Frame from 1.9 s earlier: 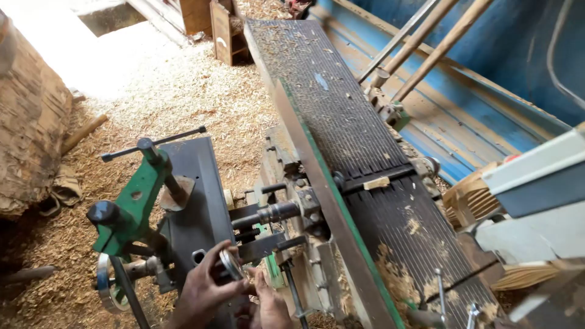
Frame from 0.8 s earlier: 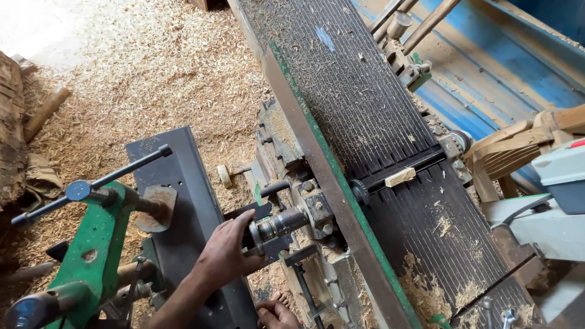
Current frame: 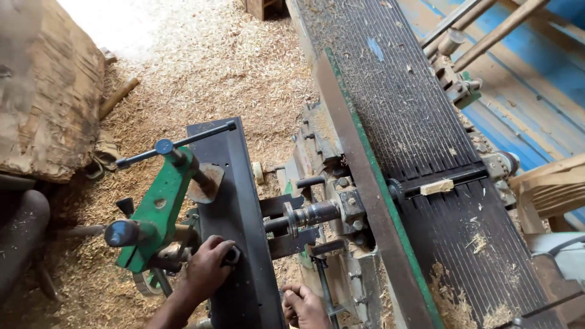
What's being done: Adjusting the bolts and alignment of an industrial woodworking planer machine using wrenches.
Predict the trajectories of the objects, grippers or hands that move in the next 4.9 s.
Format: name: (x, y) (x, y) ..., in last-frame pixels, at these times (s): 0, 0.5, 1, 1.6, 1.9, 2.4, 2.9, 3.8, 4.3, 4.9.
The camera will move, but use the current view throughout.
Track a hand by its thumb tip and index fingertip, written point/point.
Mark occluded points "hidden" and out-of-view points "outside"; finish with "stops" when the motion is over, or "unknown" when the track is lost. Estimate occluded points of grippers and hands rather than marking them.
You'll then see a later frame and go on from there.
steel hex nut: (231, 256) (250, 234) (261, 229) (261, 228) (260, 231) hidden hidden hidden hidden hidden
left hand: (229, 266)/(232, 242) (255, 247)/(254, 229) (255, 225)/(262, 228) (245, 243)/(255, 220) (254, 239)/(256, 227) (267, 231)/(266, 214) (270, 193)/(260, 175) (260, 193)/(246, 173) (267, 167)/(256, 152) (268, 195)/(254, 173)
right hand: (288, 292)/(284, 290) (270, 275)/(266, 271) (269, 253)/(265, 244) (262, 230)/(259, 229) (264, 229)/(261, 227) (272, 226)/(261, 219) (281, 268)/(273, 260) (309, 295)/(301, 288) (313, 277)/(304, 281) (310, 285)/(306, 277)

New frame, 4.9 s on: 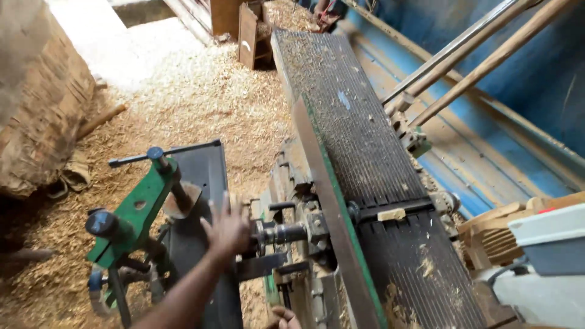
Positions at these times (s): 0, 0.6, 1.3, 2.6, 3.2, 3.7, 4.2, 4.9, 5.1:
left hand: (250, 213)/(239, 191) (242, 212)/(234, 199) (250, 247)/(248, 227) (246, 241)/(248, 235) (248, 235)/(247, 233) (246, 237)/(248, 230) (251, 261)/(249, 256) (249, 238)/(250, 231) (245, 248)/(249, 242)
right hand: (282, 315)/(277, 308) (285, 306)/(283, 297) (249, 287)/(246, 278) unknown

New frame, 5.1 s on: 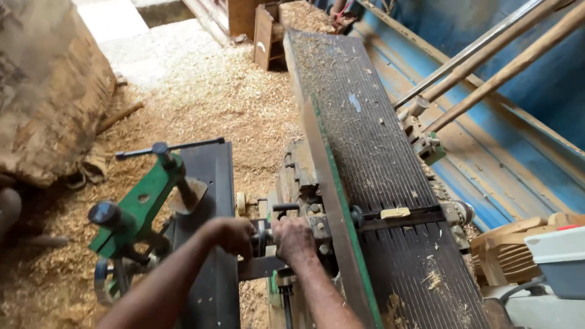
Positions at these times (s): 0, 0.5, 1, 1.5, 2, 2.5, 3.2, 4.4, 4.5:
left hand: (247, 248)/(251, 243) (250, 248)/(254, 244) (250, 234)/(251, 231) (249, 241)/(251, 227) (248, 240)/(248, 231) (247, 242)/(249, 233) (249, 248)/(251, 241) (259, 254)/(258, 256) (261, 252)/(258, 248)

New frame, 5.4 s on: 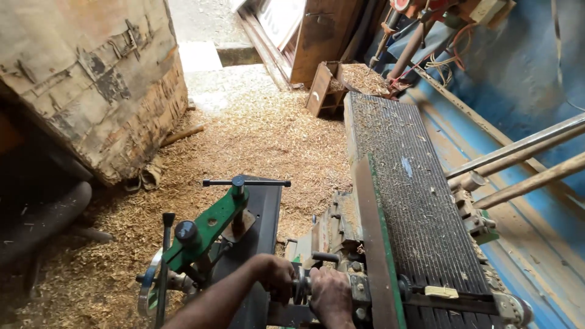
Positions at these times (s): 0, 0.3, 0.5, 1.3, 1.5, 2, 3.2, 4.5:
left hand: (284, 294)/(285, 286) (283, 287)/(290, 272) (281, 299)/(285, 292) (285, 303)/(286, 296) (284, 274)/(286, 267) (286, 276)/(286, 272) (290, 277)/(289, 269) (286, 301)/(284, 299)

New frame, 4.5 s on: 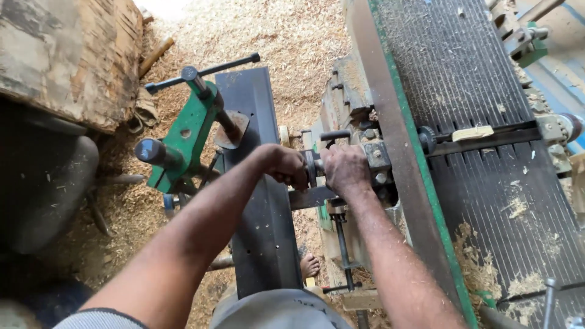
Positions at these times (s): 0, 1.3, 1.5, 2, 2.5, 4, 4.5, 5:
left hand: (303, 192)/(301, 191) (301, 173)/(299, 166) (302, 176)/(299, 170) (301, 175)/(297, 167) (302, 168)/(298, 165) (300, 178)/(298, 167) (304, 183)/(302, 177) (300, 188)/(297, 183)

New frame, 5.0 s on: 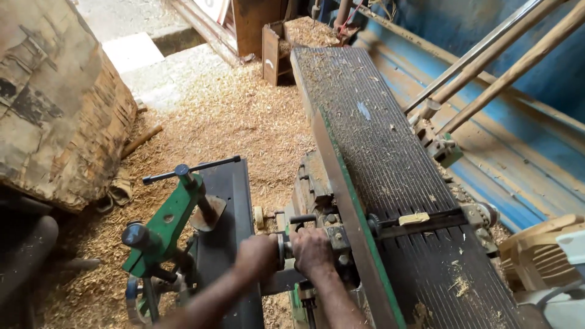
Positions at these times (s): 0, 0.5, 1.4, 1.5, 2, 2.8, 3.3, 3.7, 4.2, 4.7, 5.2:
left hand: (273, 270)/(271, 265) (272, 270)/(270, 261) (274, 272)/(274, 270) (279, 272)/(276, 266) (280, 270)/(278, 263) (278, 260)/(276, 253) (275, 255)/(273, 249) (276, 254)/(270, 246) (277, 259)/(275, 249) (276, 264)/(270, 257) (273, 265)/(272, 254)

